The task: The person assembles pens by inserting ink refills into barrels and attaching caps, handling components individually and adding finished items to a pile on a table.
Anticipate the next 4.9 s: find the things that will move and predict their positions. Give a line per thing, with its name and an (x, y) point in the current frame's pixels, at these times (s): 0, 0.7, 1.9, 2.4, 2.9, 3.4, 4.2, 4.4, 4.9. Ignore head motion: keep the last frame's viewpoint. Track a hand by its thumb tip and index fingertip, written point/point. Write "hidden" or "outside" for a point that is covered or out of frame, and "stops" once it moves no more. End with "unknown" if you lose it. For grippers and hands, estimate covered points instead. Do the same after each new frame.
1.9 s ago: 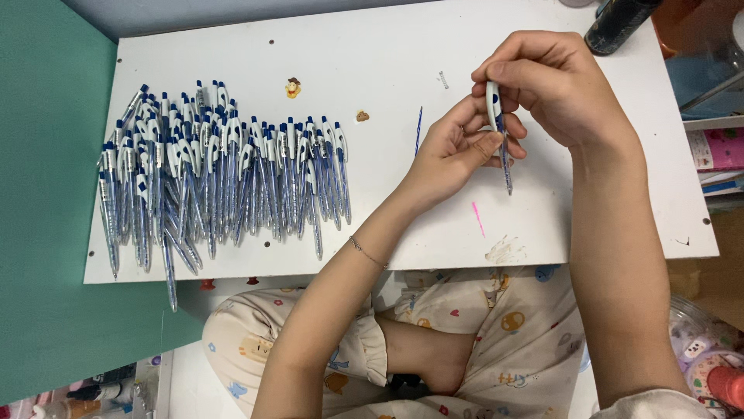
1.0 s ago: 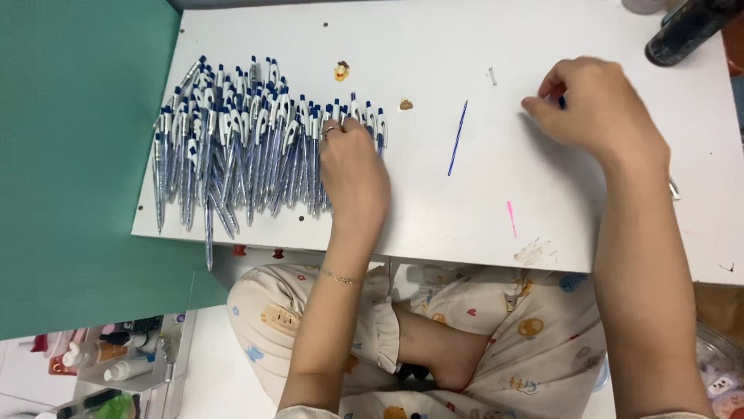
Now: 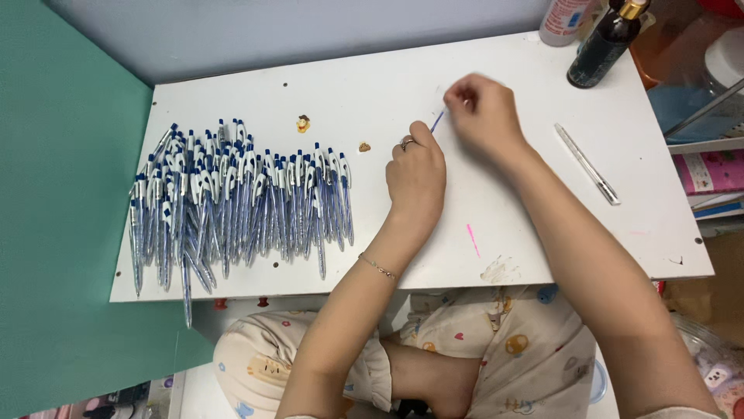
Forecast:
blue ink refill: (436, 122) (435, 115) (458, 115) (464, 119) (458, 119) (452, 126) hidden hidden hidden
small metal spring: (436, 101) (448, 73) (472, 93) (481, 97) (475, 95) hidden hidden hidden hidden
clear pen barrel with white clip: (587, 164) (587, 164) (533, 57) (529, 52) (519, 58) (484, 76) (390, 153) (379, 179) (335, 86)
blue pen plunger cap: (495, 126) (495, 126) (495, 126) (495, 126) (495, 126) (495, 126) (483, 121) (477, 116) (451, 40)
left hand: (412, 148)/(419, 145) (435, 139)/(426, 133) (449, 136)/(445, 139) (425, 155)/(444, 145) (447, 138)/(444, 134) (457, 140)/(448, 121) (387, 175)/(384, 160) (378, 196)/(374, 181) (410, 102)/(387, 90)
right hand: (452, 97)/(448, 101) (446, 86)/(444, 88) (586, 10)/(581, 12) (598, 12)/(591, 10) (582, 24)/(587, 20) (532, 39)/(534, 46) (488, 128)/(495, 124) (482, 124)/(486, 122) (452, 41)/(460, 13)

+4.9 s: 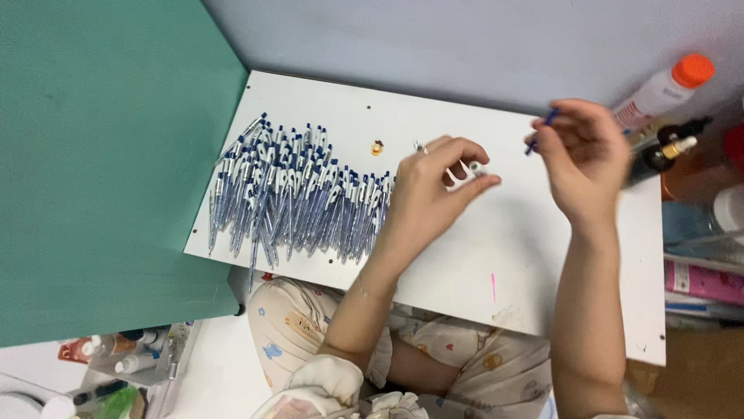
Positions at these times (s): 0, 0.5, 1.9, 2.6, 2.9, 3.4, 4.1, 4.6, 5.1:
clear pen barrel with white clip: (463, 176) (551, 134) (588, 144) (624, 183) (628, 171) (624, 163) (617, 194) (580, 212) (599, 195)
blue pen plunger cap: (542, 130) (630, 117) (675, 154) (684, 137) (664, 124) (669, 118) (638, 135) (663, 171) (672, 142)
left hand: (499, 182)/(484, 166) (559, 150)/(580, 127) (582, 145)/(603, 152) (613, 178)/(633, 167) (622, 165)/(641, 149) (618, 159)/(642, 143) (617, 166)/(640, 160) (624, 180)/(651, 179) (629, 164)/(649, 158)
right hand: (540, 127)/(556, 109) (659, 112)/(694, 98) (696, 153)/(683, 140) (693, 137)/(734, 98) (662, 124)/(681, 96) (664, 116)/(689, 93) (645, 131)/(645, 122) (683, 167)/(667, 156) (694, 155)/(669, 133)

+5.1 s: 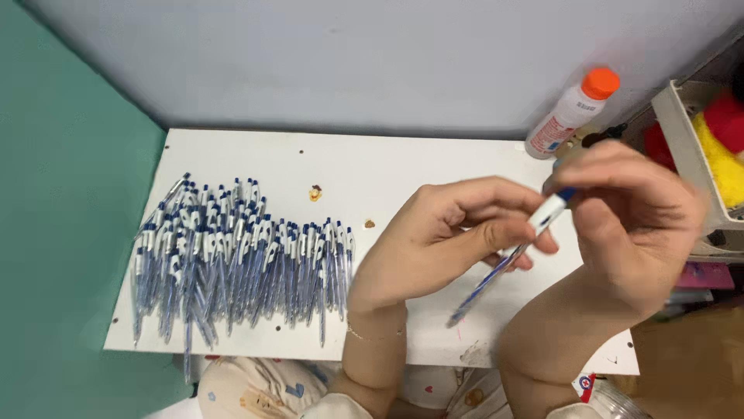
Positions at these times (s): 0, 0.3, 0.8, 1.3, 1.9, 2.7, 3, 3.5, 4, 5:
clear pen barrel with white clip: (508, 258) (395, 234) hidden hidden hidden hidden hidden hidden hidden hidden
blue pen plunger cap: (565, 194) (375, 158) hidden hidden hidden hidden hidden hidden hidden hidden
pile of blue and white pens: (235, 258) (235, 258) (235, 258) (229, 257) (238, 239) (230, 203) (230, 200) (227, 199) (221, 202) (211, 193)
left hand: (527, 227)/(548, 213) (383, 199)/(385, 181) (209, 311)/(191, 293) (192, 267)/(141, 257) (241, 241)/(188, 228) (226, 199)/(189, 184) (224, 197)/(189, 180) (220, 194)/(189, 180) (218, 194)/(181, 184) (188, 179)/(156, 164)
right hand: (588, 204)/(566, 177) (420, 283)/(409, 184) (331, 288)/(331, 250) (275, 301)/(299, 240) (274, 298)/(300, 240) (234, 259)/(276, 204) (234, 249)/(274, 197) (233, 241)/(259, 190) (230, 239)/(251, 196) (201, 223)/(216, 175)

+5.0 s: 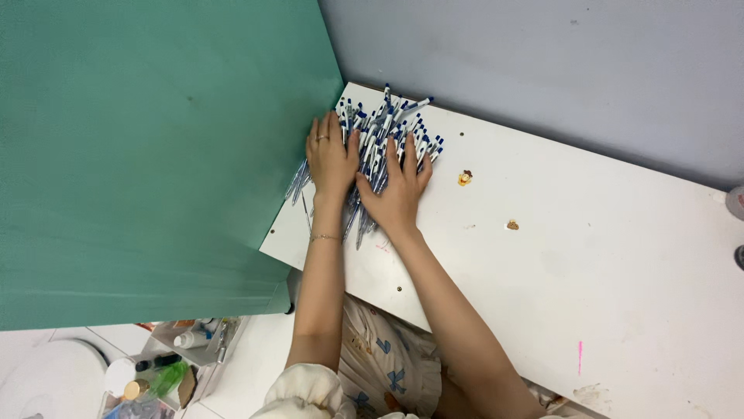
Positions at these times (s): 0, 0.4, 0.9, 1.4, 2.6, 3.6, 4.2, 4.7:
pile of blue and white pens: (370, 151) (373, 148) (376, 149) (368, 157) (371, 166) stops
clear pen barrel with white clip: hidden hidden hidden hidden (304, 229) (321, 247) (579, 212) (580, 224)
thin metal rod tool: (306, 209) (306, 209) (306, 209) hidden hidden hidden (678, 222) (701, 248)
blue pen plunger cap: hidden hidden hidden hidden (306, 215) hidden (618, 188) (606, 191)
left hand: (356, 134)/(336, 114) (421, 106)/(406, 95) (404, 99)/(397, 96) (337, 143)/(331, 147) (307, 245)/(296, 243) (314, 259)/(310, 261) (589, 218)/(584, 221) (580, 228)/(595, 224)
right hand: (360, 177)/(388, 138) (370, 184)/(391, 139) (368, 182)/(389, 142) (365, 181)/(390, 141) (466, 216)/(473, 186) (458, 284)/(457, 266) (616, 228)/(625, 205) (664, 221)/(628, 206)

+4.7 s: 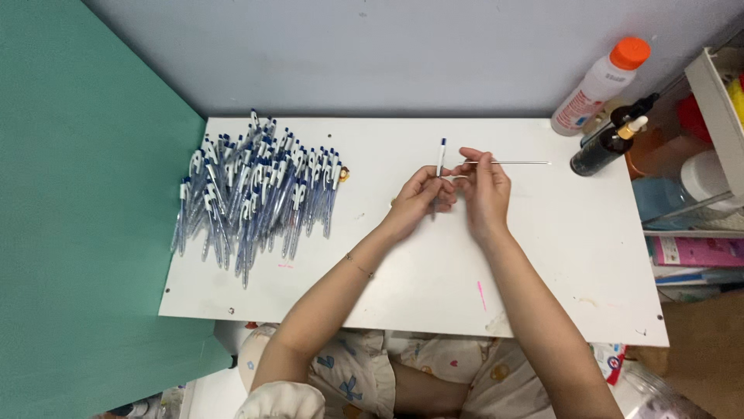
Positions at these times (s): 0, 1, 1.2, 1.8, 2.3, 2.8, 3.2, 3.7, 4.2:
clear pen barrel with white clip: (438, 177) (444, 189) (446, 191) (442, 183) (440, 192) (431, 195) (431, 202) (404, 165) (396, 151)
thin metal rod tool: (507, 163) (493, 173) (494, 176) (524, 173) (506, 195) (527, 183) (542, 174) (459, 196) (482, 211)
blue pen plunger cap: (443, 142) (433, 153) (437, 153) (460, 155) (467, 176) (537, 201) (534, 192) (530, 179) (530, 179)
left hand: (439, 180)/(450, 172) (449, 190)/(451, 188) (449, 193)/(453, 191) (437, 191)/(451, 188) (429, 197)/(448, 193) (425, 200)/(435, 196) (433, 206)/(439, 205) (414, 168)/(421, 171) (411, 159)/(410, 159)
right hand: (488, 152)/(463, 149) (453, 171)/(454, 172) (454, 172)/(454, 174) (507, 156)/(486, 153) (471, 166)/(470, 181) (542, 176)/(550, 185) (534, 154)/(549, 159) (434, 184)/(432, 180) (465, 205)/(464, 204)

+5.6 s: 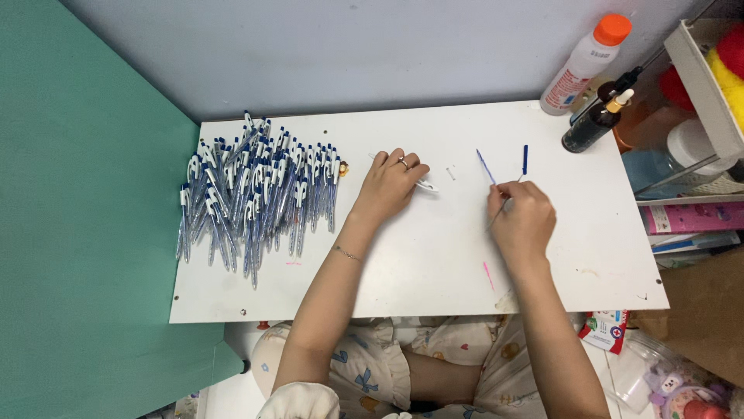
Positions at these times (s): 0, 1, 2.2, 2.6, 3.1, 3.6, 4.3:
clear pen barrel with white clip: (407, 175) (406, 175) (439, 200) (467, 202) (507, 241) (533, 245) hidden
thin metal rod tool: (508, 200) (455, 191) (469, 232) (487, 237) (522, 285) (549, 289) (539, 215)
small metal spring: (451, 173) (447, 176) (554, 194) stops
left hand: (412, 182)/(420, 175) (410, 180)/(416, 173) (433, 200)/(439, 197) (428, 193)/(445, 178) (340, 169)/(319, 158) (325, 166)/(319, 161) (425, 158)/(428, 137)
right hand: (499, 190)/(499, 192) (452, 181)/(457, 181) (451, 213)/(454, 204) (472, 228)/(477, 223) (503, 267)/(519, 266) (536, 270)/(546, 274) (511, 190)/(507, 174)

